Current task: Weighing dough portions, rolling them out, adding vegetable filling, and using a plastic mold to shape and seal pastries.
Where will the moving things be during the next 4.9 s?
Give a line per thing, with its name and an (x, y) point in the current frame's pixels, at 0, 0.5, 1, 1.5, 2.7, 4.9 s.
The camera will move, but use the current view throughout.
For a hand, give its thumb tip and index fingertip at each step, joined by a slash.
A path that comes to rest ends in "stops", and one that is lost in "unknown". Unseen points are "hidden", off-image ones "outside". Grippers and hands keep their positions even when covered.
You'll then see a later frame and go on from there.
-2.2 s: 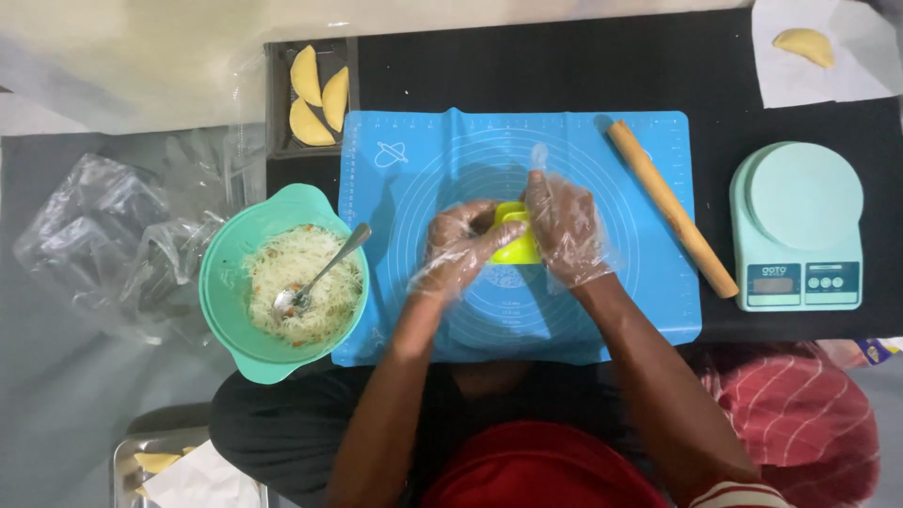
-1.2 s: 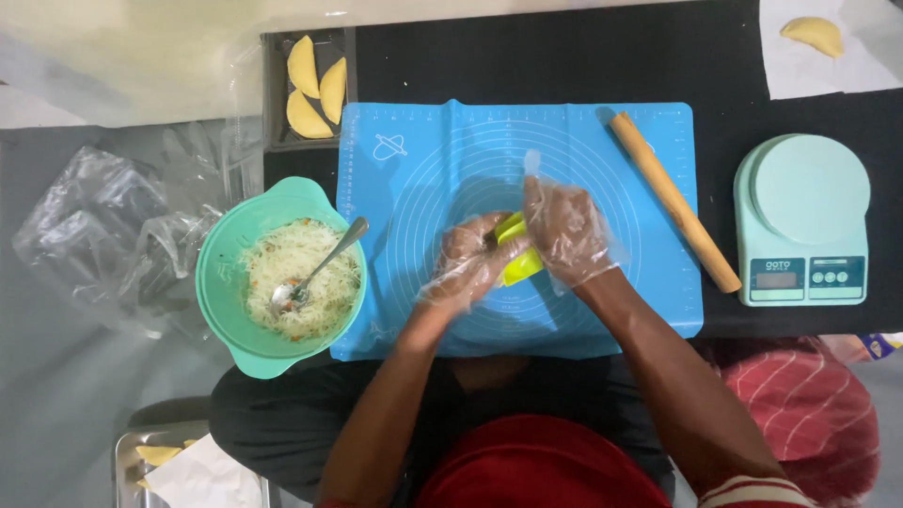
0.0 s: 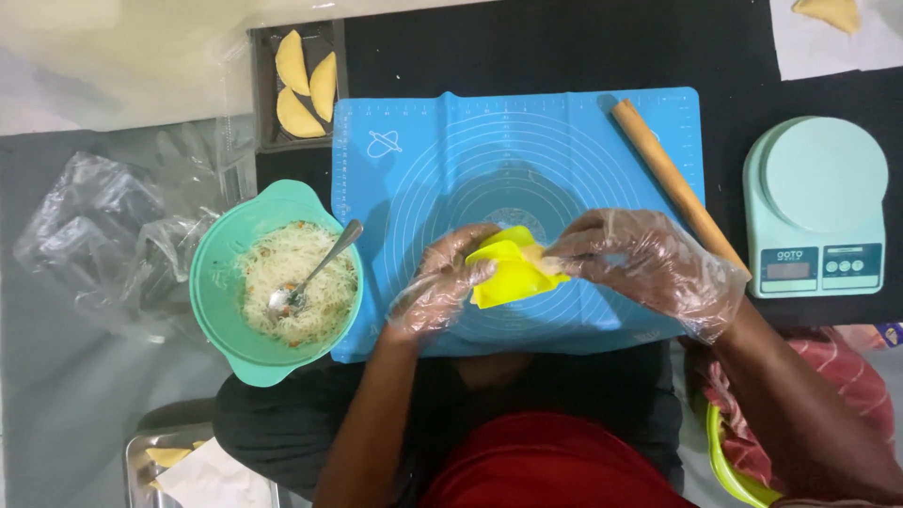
yellow-green plastic pastry mold: (514, 268) (519, 299) (549, 308) (539, 271) (514, 196) (527, 229)
scrap of excess dough: (546, 261) (547, 265) (526, 249) (515, 240) (548, 253) hidden
red striped cloth: (807, 395) (807, 395) (807, 395) (807, 395) (807, 395) (890, 420)
left hand: (500, 260)/(504, 229) (500, 280)/(520, 256) (546, 304)/(549, 277) (564, 259)/(535, 225) (502, 187)/(489, 194) (504, 253)/(522, 236)
right hand: (563, 272)/(546, 254) (558, 263)/(559, 262) (534, 233)/(537, 218) (542, 242)/(520, 226) (545, 235)/(566, 212) (785, 456)/(783, 451)

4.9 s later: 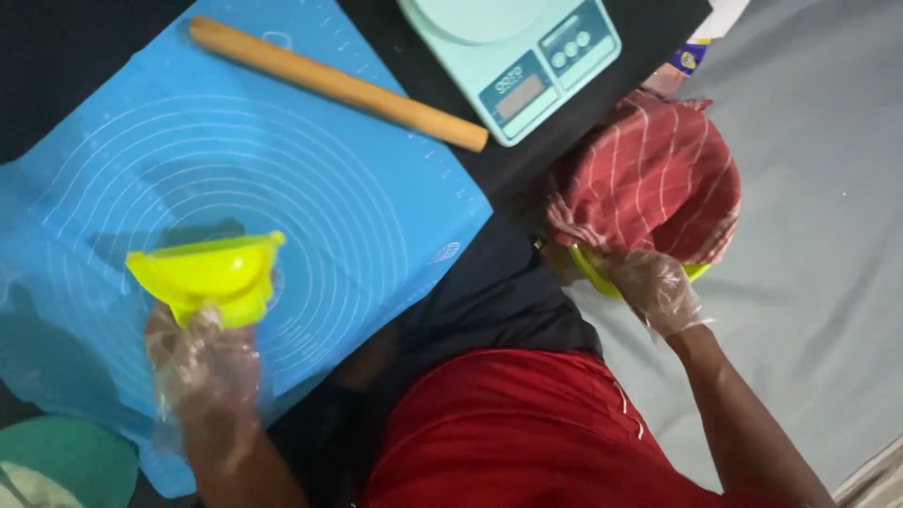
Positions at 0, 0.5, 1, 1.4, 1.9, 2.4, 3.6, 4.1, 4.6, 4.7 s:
yellow-green plastic pastry mold: (209, 278) (586, 250) (596, 171) (593, 187) (446, 221) (241, 306) (170, 291) (186, 294) (203, 299) (201, 293)
red striped cloth: (649, 181) (654, 168) (656, 152) (650, 163) (610, 177) (525, 253) stops
left hand: (209, 316)/(204, 291) (548, 269)/(556, 251) (591, 179)/(581, 167) (585, 193)/(570, 178) (441, 240)/(429, 215) (256, 308)/(236, 296) (189, 296)/(177, 307) (160, 301)/(156, 288) (189, 294)/(174, 280) (179, 297)/(162, 283)
right hand: (611, 265)/(607, 262) (595, 245)/(592, 214) (579, 220)/(603, 227) (610, 218)/(628, 225) (602, 278)/(595, 257) (229, 253)/(237, 247) (101, 219)/(150, 247) (116, 231)/(192, 246) (188, 244)/(180, 223) (173, 239)/(188, 235)

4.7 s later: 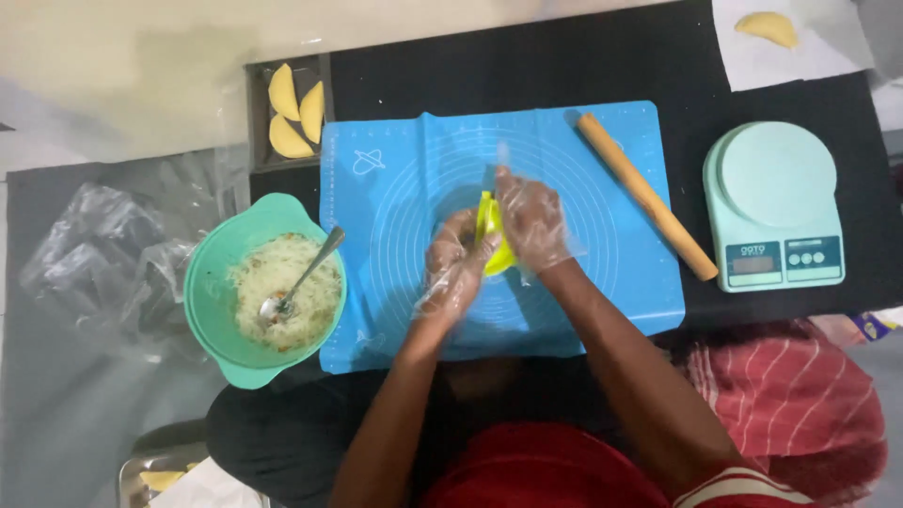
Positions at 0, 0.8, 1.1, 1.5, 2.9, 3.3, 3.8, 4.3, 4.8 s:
yellow-green plastic pastry mold: (492, 234) (492, 242) (493, 250) (496, 254) (509, 227) (508, 241) (505, 228) (507, 226) (520, 262)
left hand: (506, 232)/(486, 212) (507, 214)/(489, 211) (507, 224)/(479, 216) (510, 250)/(487, 231) (499, 225)/(496, 204) (524, 238)/(508, 213) (515, 226)/(493, 209) (515, 224)/(493, 204) (482, 225)/(513, 243)
right hand: (498, 187)/(500, 188) (502, 174)/(486, 209) (488, 175)/(482, 205) (498, 216)/(490, 203) (536, 199)/(536, 197) (518, 197)/(522, 203) (520, 188)/(518, 188) (531, 185)/(528, 176) (528, 299)/(537, 241)

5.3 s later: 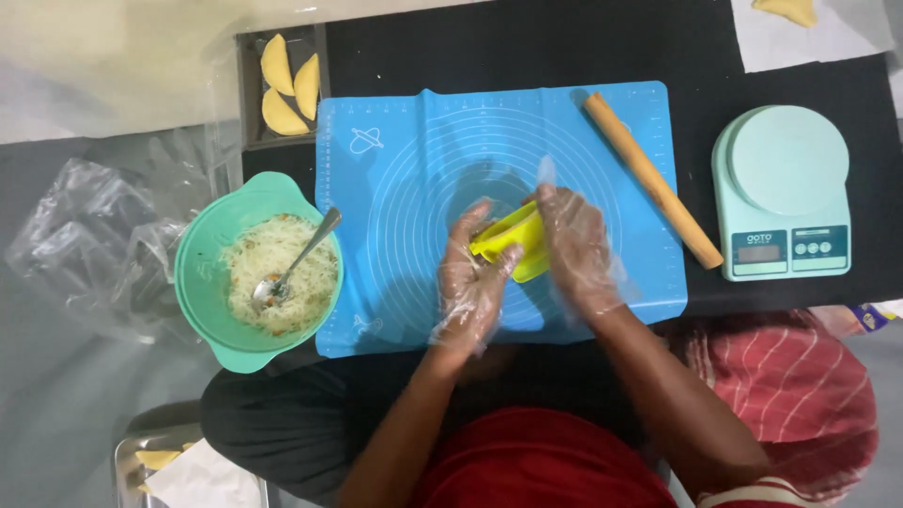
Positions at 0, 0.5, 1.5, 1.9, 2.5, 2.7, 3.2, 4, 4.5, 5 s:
yellow-green plastic pastry mold: (514, 241) (509, 239) (518, 253) (529, 265) (474, 339) (410, 404) outside outside stops
white square paper sheet: (200, 478) (200, 478) (200, 478) (200, 478) (200, 478) (200, 478) (200, 478) (228, 502) outside outside
left hand: (526, 251)/(479, 200) (526, 254)/(501, 225) (536, 272)/(497, 236) (527, 272)/(503, 252) (443, 333)/(464, 297) (372, 370)/(404, 355) outside/(308, 480) outside outside outside
right hand: (538, 181)/(523, 196) (530, 197)/(535, 196) (566, 196)/(543, 194) (566, 206)/(530, 226) (493, 281)/(478, 282) (396, 422)/(395, 369) outside outside outside outside

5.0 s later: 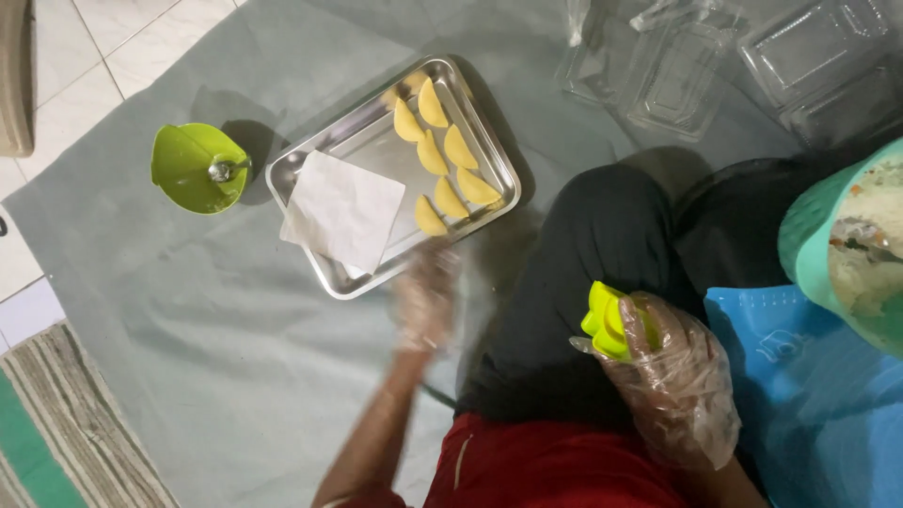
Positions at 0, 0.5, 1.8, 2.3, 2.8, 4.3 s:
yellow-green plastic pastry mold: (617, 322) (609, 320) (555, 274) (547, 274) (513, 274) (518, 327)
half-moon filled pastry: hidden hidden (543, 298) (536, 294) (528, 297) (450, 186)
left hand: (441, 263)/(442, 247) (580, 323)/(597, 303) (511, 278)/(543, 275) (517, 265)/(536, 269) (510, 302)/(487, 271) (483, 313)/(514, 313)
right hand: (601, 353)/(619, 305) (594, 353)/(615, 305) (571, 303)/(561, 290) (547, 311)/(546, 282) (533, 292)/(539, 276) (449, 182)/(464, 176)

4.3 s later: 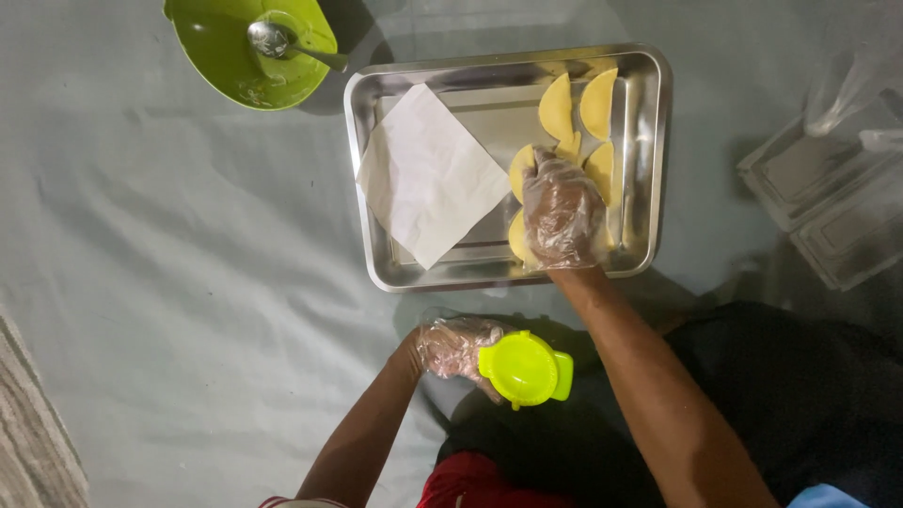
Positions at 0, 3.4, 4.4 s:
yellow-green plastic pastry mold: (525, 368) hidden outside
white square paper sheet: (430, 175) (499, 164) (875, 425)
left hand: (495, 338)/(524, 346) (552, 80)/(543, 60) (755, 456)/(820, 473)

